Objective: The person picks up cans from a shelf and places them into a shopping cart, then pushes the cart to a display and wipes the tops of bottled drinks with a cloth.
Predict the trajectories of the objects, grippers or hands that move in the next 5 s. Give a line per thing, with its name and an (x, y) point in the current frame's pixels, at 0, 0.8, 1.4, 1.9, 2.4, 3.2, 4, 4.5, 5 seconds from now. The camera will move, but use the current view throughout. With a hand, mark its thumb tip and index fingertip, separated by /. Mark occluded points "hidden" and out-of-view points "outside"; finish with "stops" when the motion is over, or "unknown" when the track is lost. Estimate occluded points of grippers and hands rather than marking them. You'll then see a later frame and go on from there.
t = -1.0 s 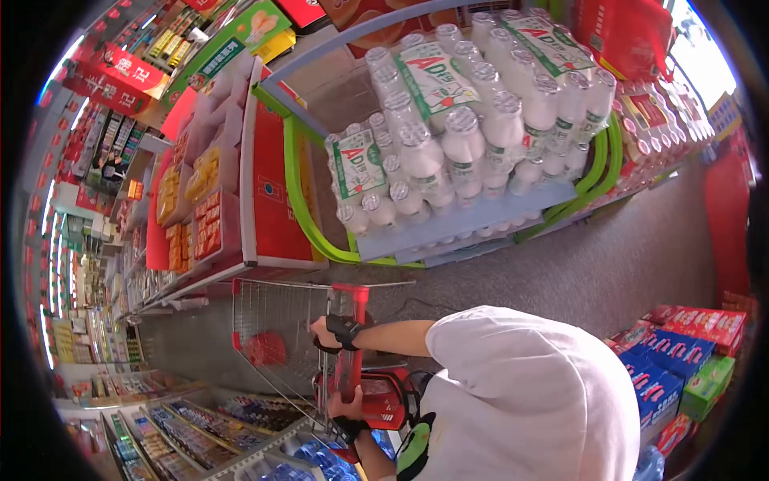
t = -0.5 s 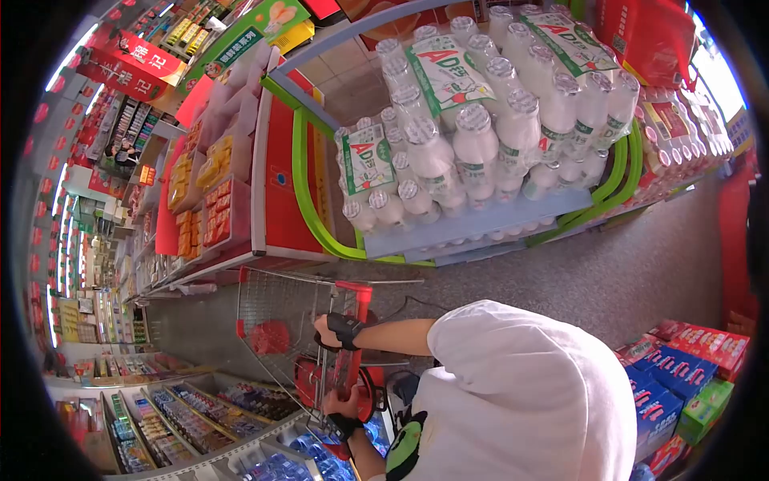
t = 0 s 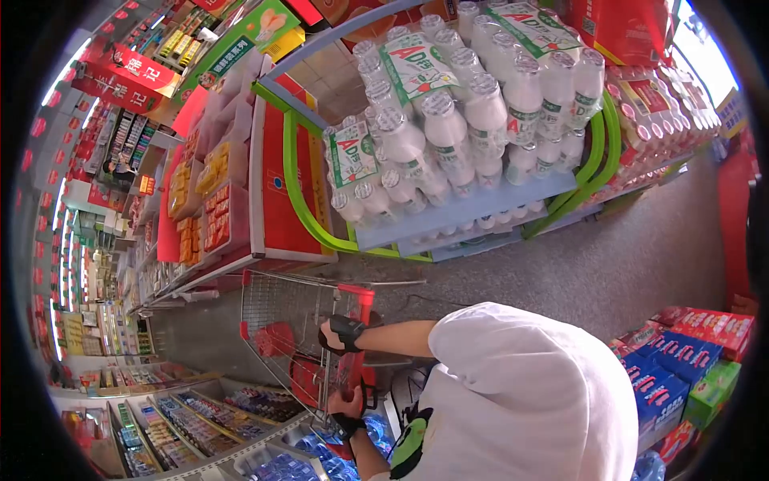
wire shopping cart with red handle: (298, 337) (330, 359) (371, 361) (412, 371) (467, 371) (541, 362) stops
dark brown cloth: (327, 343) (377, 380) (439, 380) (511, 375) (661, 281) (696, 89) (696, 109) (679, 67) (694, 83)
left hand: (358, 389)/(346, 395) (406, 424)/(392, 435) (471, 425)/(458, 437) (551, 406)/(536, 411) (619, 339)/(609, 345) (715, 133)/(708, 112) (699, 135)/(692, 118) (705, 136)/(695, 121) (714, 116)/(711, 103)
right hand: (330, 342)/(333, 342) (385, 378)/(386, 375) (443, 382)/(443, 378) (519, 376)/(514, 369) (664, 259)/(662, 252) (693, 90)/(685, 64) (702, 111)/(696, 102) (681, 58)/(672, 42) (706, 109)/(696, 93)

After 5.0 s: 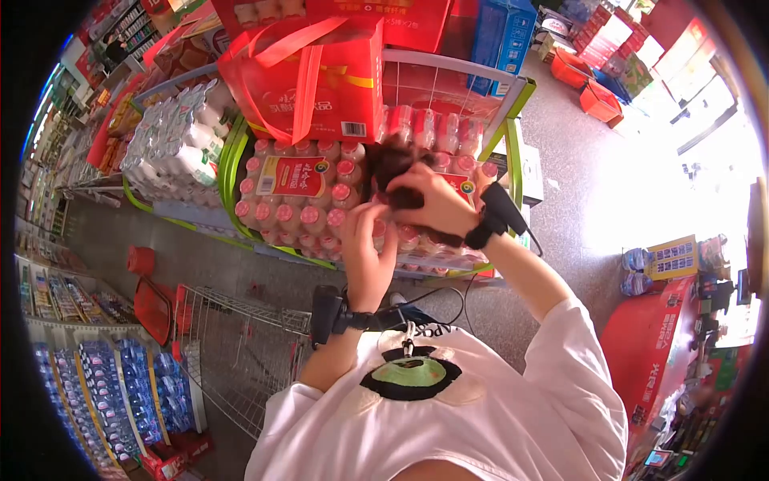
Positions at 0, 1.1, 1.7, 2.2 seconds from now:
dark brown cloth: (399, 174) (449, 166) (387, 225) (450, 188)
left hand: (392, 227)/(383, 208) (462, 179)/(466, 156) (397, 184)/(387, 174) (457, 206)/(464, 175)
right hand: (403, 216)/(396, 188) (502, 156)/(498, 146) (498, 159)/(493, 154) (496, 161)/(490, 156)

